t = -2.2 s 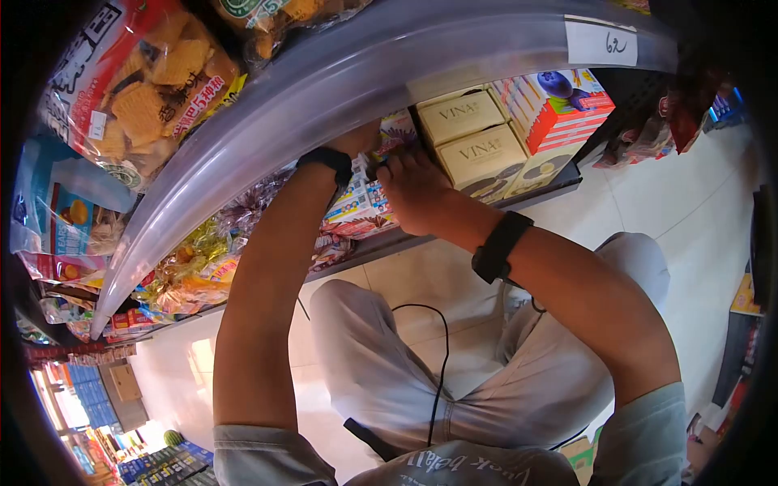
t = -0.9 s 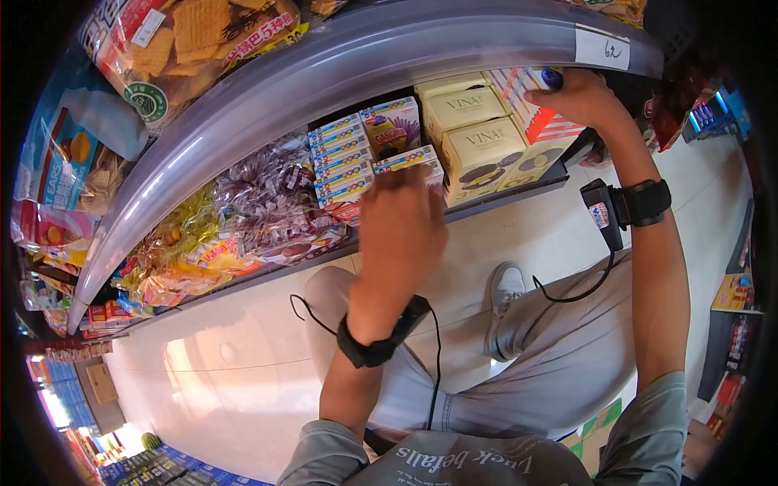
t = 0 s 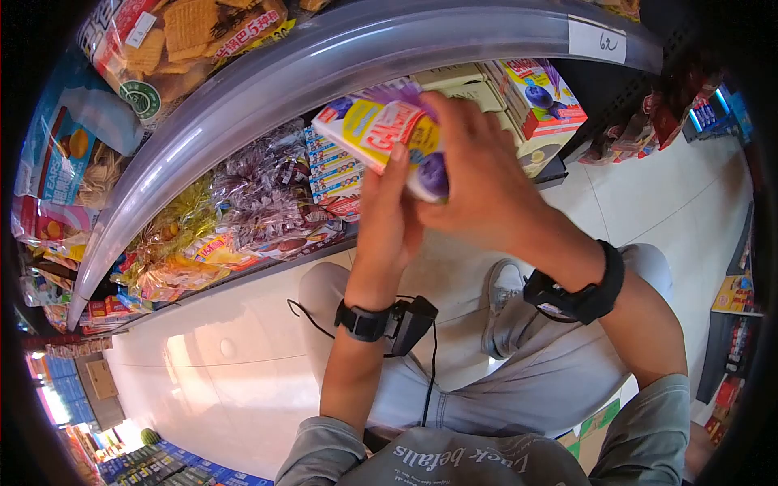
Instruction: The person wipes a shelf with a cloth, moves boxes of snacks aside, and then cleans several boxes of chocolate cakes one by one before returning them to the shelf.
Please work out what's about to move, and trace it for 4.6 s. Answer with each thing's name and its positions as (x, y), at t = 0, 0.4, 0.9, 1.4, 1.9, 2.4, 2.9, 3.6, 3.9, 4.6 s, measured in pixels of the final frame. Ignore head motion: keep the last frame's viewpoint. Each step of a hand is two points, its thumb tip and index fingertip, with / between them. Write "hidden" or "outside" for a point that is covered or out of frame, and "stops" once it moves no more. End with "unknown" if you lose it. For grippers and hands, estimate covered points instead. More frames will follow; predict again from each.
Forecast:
blueberry biscuit stick box: (391, 131) (406, 214) (410, 101) (369, 105) (382, 121) (387, 115) (381, 123) (377, 121) (378, 121) (357, 124)
blueberry biscuit stick boxes: (379, 146) (375, 230) (352, 246) (372, 252) (418, 260) (417, 259) (417, 258) (423, 250) (426, 249) (404, 244)
left hand: (399, 148)/(412, 128) (384, 232)/(376, 206) (338, 247)/(342, 237) (366, 257)/(364, 243) (410, 274)/(404, 254) (407, 277)/(400, 258) (407, 274)/(398, 258) (410, 269)/(397, 258) (415, 268)/(400, 258) (397, 260)/(383, 246)
right hand: (425, 194)/(437, 96) (409, 210)/(375, 133) (421, 63)/(429, 32) (359, 87)/(373, 61) (391, 115)/(385, 90) (400, 97)/(389, 84) (400, 121)/(392, 118) (395, 114)/(372, 90) (399, 110)/(367, 79) (358, 146)/(340, 115)

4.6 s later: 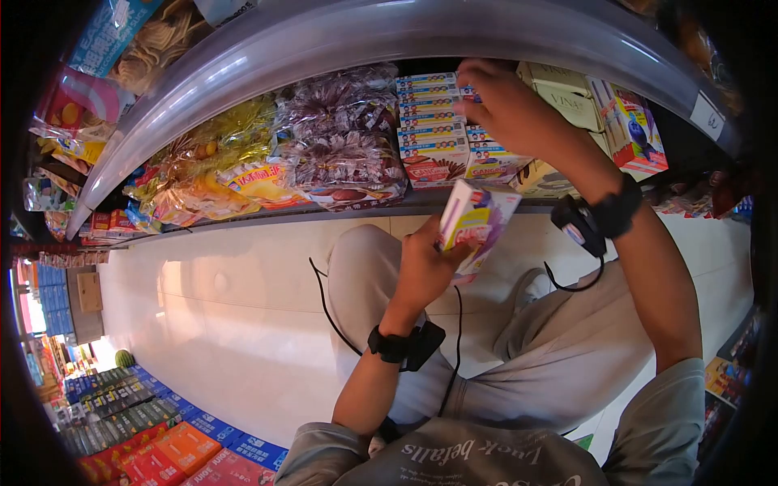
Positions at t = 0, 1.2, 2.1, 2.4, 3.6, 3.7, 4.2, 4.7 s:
blueberry biscuit stick boxes: (477, 228) (522, 89) (486, 95) (485, 95) (498, 99) (498, 99) (498, 99) hidden
blueberry biscuit stick boxes: (632, 125) (632, 125) (632, 125) (632, 125) (631, 128) (630, 127) (585, 122) (502, 89)
right hand: (469, 114)/(459, 77) (556, 84)/(544, 70) (502, 105)/(487, 81) (495, 96)/(487, 83) (606, 91)/(615, 82) (603, 95)/(613, 86) (553, 105)/(571, 81) (536, 70)/(529, 43)

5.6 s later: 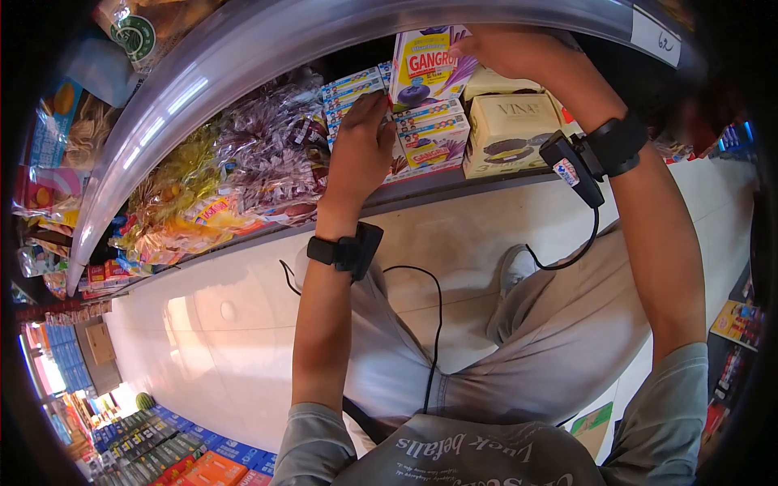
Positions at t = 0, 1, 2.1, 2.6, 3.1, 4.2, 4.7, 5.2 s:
blueberry biscuit stick boxes: (432, 67) (413, 89) (434, 85) (421, 85) (419, 87) (426, 87) (431, 88) (425, 95)
left hand: (391, 126)/(387, 101) (400, 98)/(384, 75) (407, 80)/(402, 56) (399, 95)/(392, 73) (402, 96)/(391, 74) (433, 118)/(416, 74) (434, 119)/(414, 75) (448, 135)/(412, 86)
right hand: (464, 45)/(458, 25) (432, 84)/(421, 65) (448, 61)/(442, 46) (442, 76)/(428, 58) (442, 77)/(427, 59) (443, 79)/(433, 70) (472, 69)/(449, 64) (481, 98)/(458, 95)

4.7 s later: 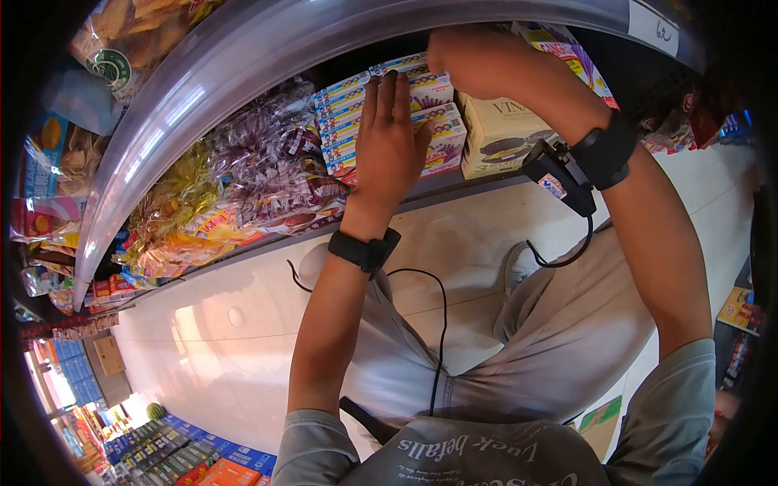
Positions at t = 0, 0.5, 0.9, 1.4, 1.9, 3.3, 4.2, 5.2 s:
blueberry biscuit stick box: (571, 66) (571, 66) (571, 66) (576, 79) (552, 65) (386, 99) stops
left hand: (428, 123)/(405, 79) (443, 138)/(404, 90) (444, 142)/(405, 90) (439, 151)/(416, 96) (404, 171)/(380, 125) (405, 178)/(377, 129) stops
right hand: (464, 70)/(440, 65) (475, 98)/(452, 96) (469, 101)/(440, 98) (528, 51)/(548, 30) (510, 58)/(525, 25) (369, 106)/(401, 52) stops

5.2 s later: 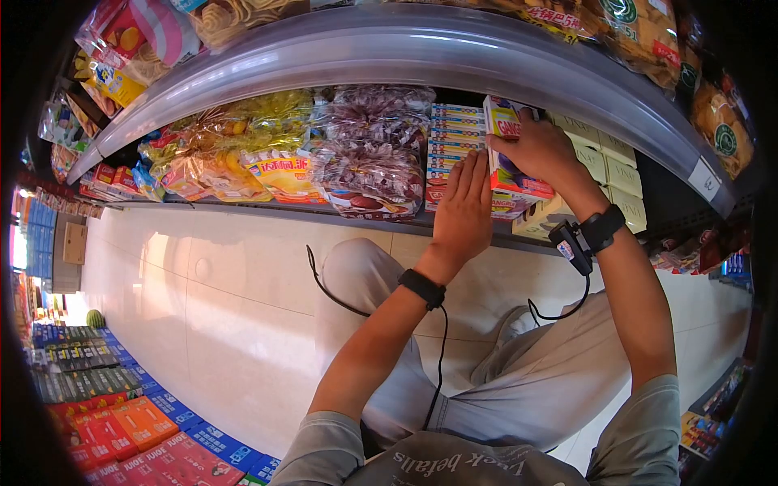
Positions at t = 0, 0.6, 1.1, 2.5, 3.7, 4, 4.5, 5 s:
right hand: (491, 137)/(527, 116) (492, 137)/(525, 118) (492, 136)/(529, 112) (501, 127)/(523, 122) (512, 138)/(527, 120) (508, 139)/(524, 115) (513, 142)/(526, 114) (515, 148)/(530, 116)

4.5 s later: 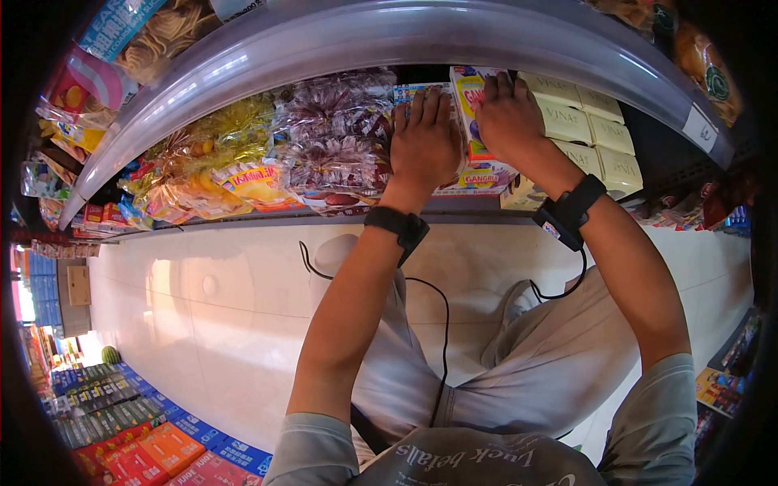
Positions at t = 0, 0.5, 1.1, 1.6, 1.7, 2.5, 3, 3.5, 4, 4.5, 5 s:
left hand: (453, 125)/(445, 97) (454, 125)/(442, 95) (454, 123)/(434, 93) (457, 126)/(440, 93) (457, 129)/(440, 96) (448, 115)/(434, 82) (450, 111)/(438, 81) (451, 108)/(433, 83) (452, 111)/(435, 88) (277, 222)/(290, 218) (339, 279)/(317, 260)

